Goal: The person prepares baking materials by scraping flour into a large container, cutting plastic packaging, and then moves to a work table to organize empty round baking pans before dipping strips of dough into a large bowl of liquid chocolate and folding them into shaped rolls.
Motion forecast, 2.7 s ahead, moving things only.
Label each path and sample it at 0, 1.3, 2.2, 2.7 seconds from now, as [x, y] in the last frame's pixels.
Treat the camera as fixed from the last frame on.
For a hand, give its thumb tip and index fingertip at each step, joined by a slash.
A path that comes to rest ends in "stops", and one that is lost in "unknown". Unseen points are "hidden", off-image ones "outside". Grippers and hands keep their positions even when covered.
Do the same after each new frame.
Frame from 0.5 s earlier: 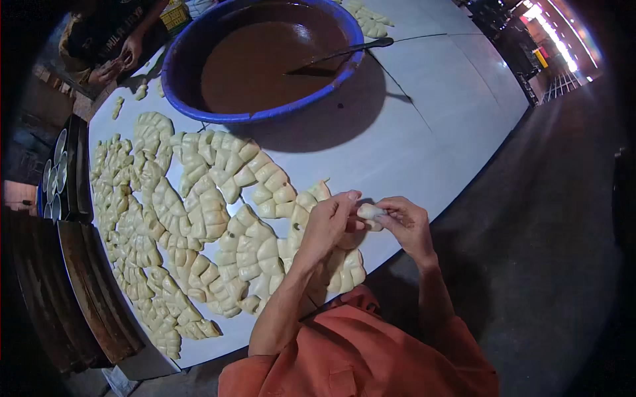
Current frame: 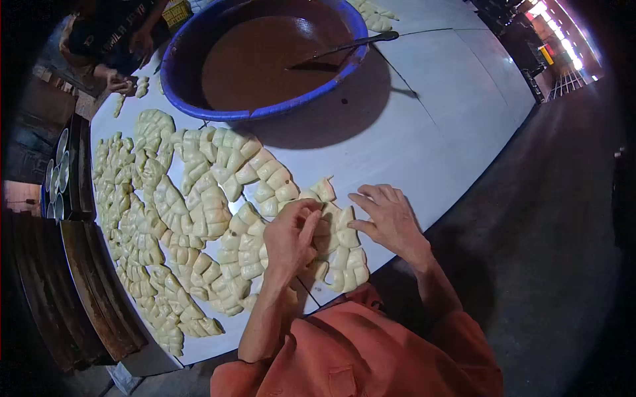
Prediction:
pale flat dough piece: hidden [347, 200] [271, 90] [275, 100]
left hand: [319, 216]/[314, 204] [347, 216]/[336, 195] [312, 169]/[302, 149] [288, 198]/[290, 187]
right hand: [359, 221]/[359, 200] [356, 201]/[349, 184] [272, 76]/[274, 81] [276, 102]/[277, 101]

